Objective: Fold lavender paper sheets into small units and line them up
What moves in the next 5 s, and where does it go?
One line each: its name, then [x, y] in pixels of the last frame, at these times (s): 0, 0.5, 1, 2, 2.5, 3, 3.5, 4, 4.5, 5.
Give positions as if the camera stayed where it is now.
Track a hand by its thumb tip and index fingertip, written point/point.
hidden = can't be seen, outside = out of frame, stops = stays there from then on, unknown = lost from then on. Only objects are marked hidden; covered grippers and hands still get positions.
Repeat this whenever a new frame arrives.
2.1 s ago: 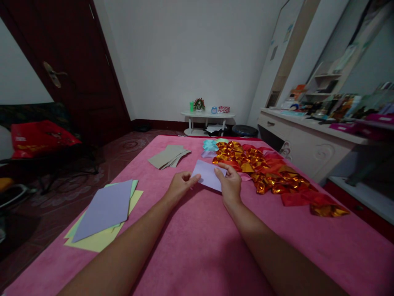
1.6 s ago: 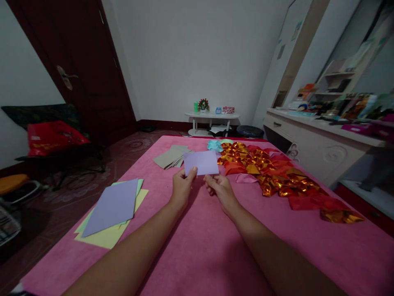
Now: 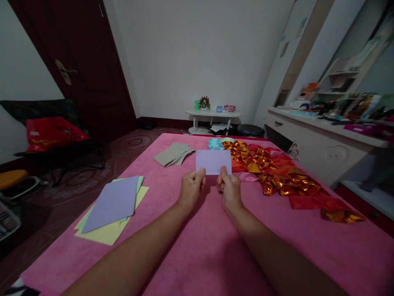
small folded lavender paper sheet: [214, 162] [227, 160] [210, 167] [211, 168] [212, 174] [207, 203] [205, 213] [205, 208] [205, 209] [205, 212]
left hand: [206, 169]/[205, 186] [180, 160]/[185, 170] [201, 170]/[194, 156] [200, 172]/[201, 171] [197, 176]/[203, 176] [192, 214]/[198, 213] [196, 246]/[201, 228] [194, 223]/[193, 228] [191, 221]/[191, 229] [190, 219]/[183, 229]
right hand: [222, 167]/[221, 185] [235, 165]/[231, 179] [221, 169]/[219, 184] [218, 174]/[216, 171] [229, 182]/[219, 172] [229, 207]/[214, 205] [225, 235]/[215, 232] [222, 224]/[220, 229] [224, 224]/[218, 228] [224, 225]/[222, 233]

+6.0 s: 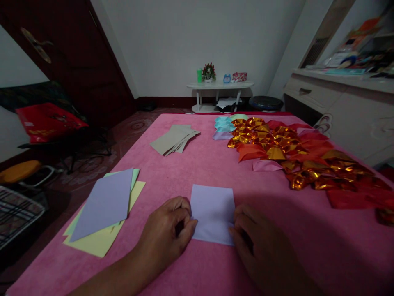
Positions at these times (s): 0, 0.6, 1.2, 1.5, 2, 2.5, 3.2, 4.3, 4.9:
small folded lavender paper sheet: [212, 214] [212, 213] [213, 209] [213, 190] [210, 191] [220, 183] [208, 196] [230, 223] [220, 215]
left hand: [192, 222]/[184, 234] [200, 235]/[205, 232] [211, 234]/[206, 234] [211, 209]/[206, 210] [208, 208]/[205, 207] [184, 180]/[186, 190] [200, 191]/[205, 192] [223, 222]/[217, 207] [208, 193]/[199, 203]
right hand: [237, 228]/[234, 235] [240, 240]/[227, 242] [234, 233]/[229, 239] [222, 205]/[218, 210] [224, 203]/[220, 208] [243, 188]/[238, 191] [226, 217]/[221, 207] [232, 194]/[233, 198] [232, 195]/[233, 196]

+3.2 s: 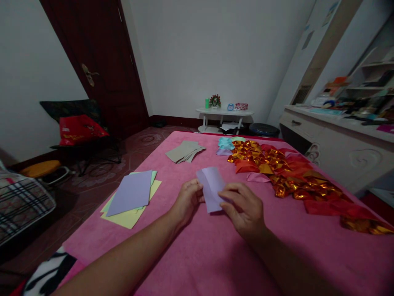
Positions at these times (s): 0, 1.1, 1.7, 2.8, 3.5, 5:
small folded lavender paper sheet: [212, 188] [226, 212] [219, 207] [216, 194] [215, 192] [218, 186]
left hand: [206, 184]/[209, 187] [221, 208]/[217, 201] [211, 189]/[204, 197] [211, 195]/[214, 184] [210, 193]/[212, 183] [206, 193]/[213, 186]
right hand: [223, 201]/[220, 195] [228, 190]/[229, 195] [228, 191]/[229, 194] [234, 189]/[231, 183] [231, 195]/[226, 184] [238, 187]/[231, 178]

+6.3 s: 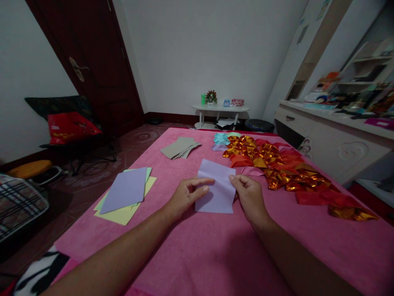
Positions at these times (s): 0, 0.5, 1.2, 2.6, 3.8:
small folded lavender paper sheet: [216, 187] [213, 192] [212, 190] [220, 194] [216, 200]
left hand: [210, 187]/[215, 183] [210, 182]/[209, 172] [209, 187]/[206, 171] [202, 186]/[205, 173] [205, 181]/[196, 167]
right hand: [230, 176]/[231, 186] [234, 175]/[233, 169] [221, 189]/[221, 176] [228, 182]/[225, 177] [222, 184]/[224, 178]

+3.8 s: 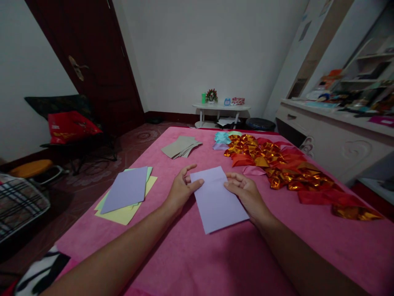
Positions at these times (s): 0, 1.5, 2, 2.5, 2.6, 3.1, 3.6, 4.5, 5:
small folded lavender paper sheet: [217, 199] [212, 195] [212, 191] [212, 186] [212, 187] [212, 187] [212, 186] [212, 188] [214, 190]
left hand: [206, 180]/[197, 166] [210, 191]/[208, 179] [209, 186]/[209, 184] [207, 184]/[207, 184] [207, 185]/[206, 183] [207, 187]/[205, 185] [208, 188]/[205, 188] [205, 186]/[206, 178] [204, 185]/[206, 186]
right hand: [224, 184]/[225, 177] [218, 190]/[218, 179] [220, 186]/[218, 183] [221, 187]/[225, 185] [221, 186]/[226, 181] [221, 187]/[226, 182] [223, 186]/[222, 186] [220, 190]/[221, 181] [221, 188]/[224, 178]

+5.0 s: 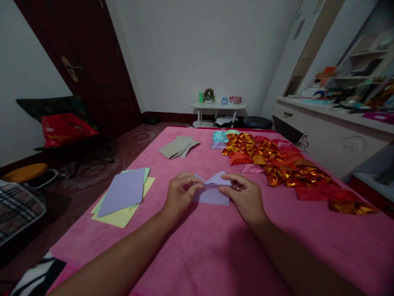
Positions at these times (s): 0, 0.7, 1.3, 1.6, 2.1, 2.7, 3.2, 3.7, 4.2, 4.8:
small folded lavender paper sheet: [212, 189] [216, 188] [224, 190] [222, 189] [222, 191] [222, 192] [222, 196] [227, 180] [225, 183] [226, 187]
left hand: [202, 185]/[204, 185] [213, 186]/[213, 185] [226, 179]/[229, 178] [220, 178]/[224, 177] [221, 179]/[226, 178] [223, 181]/[229, 179] [222, 183]/[229, 182] [212, 171]/[213, 165] [215, 174]/[217, 171] [216, 175]/[217, 179]
right hand: [220, 187]/[222, 177] [220, 185]/[226, 171] [230, 179]/[237, 165] [229, 178]/[236, 176] [230, 178]/[234, 179] [230, 178]/[233, 181] [227, 180]/[230, 177] [244, 170]/[246, 171] [240, 172]/[242, 173] [239, 172]/[241, 174]

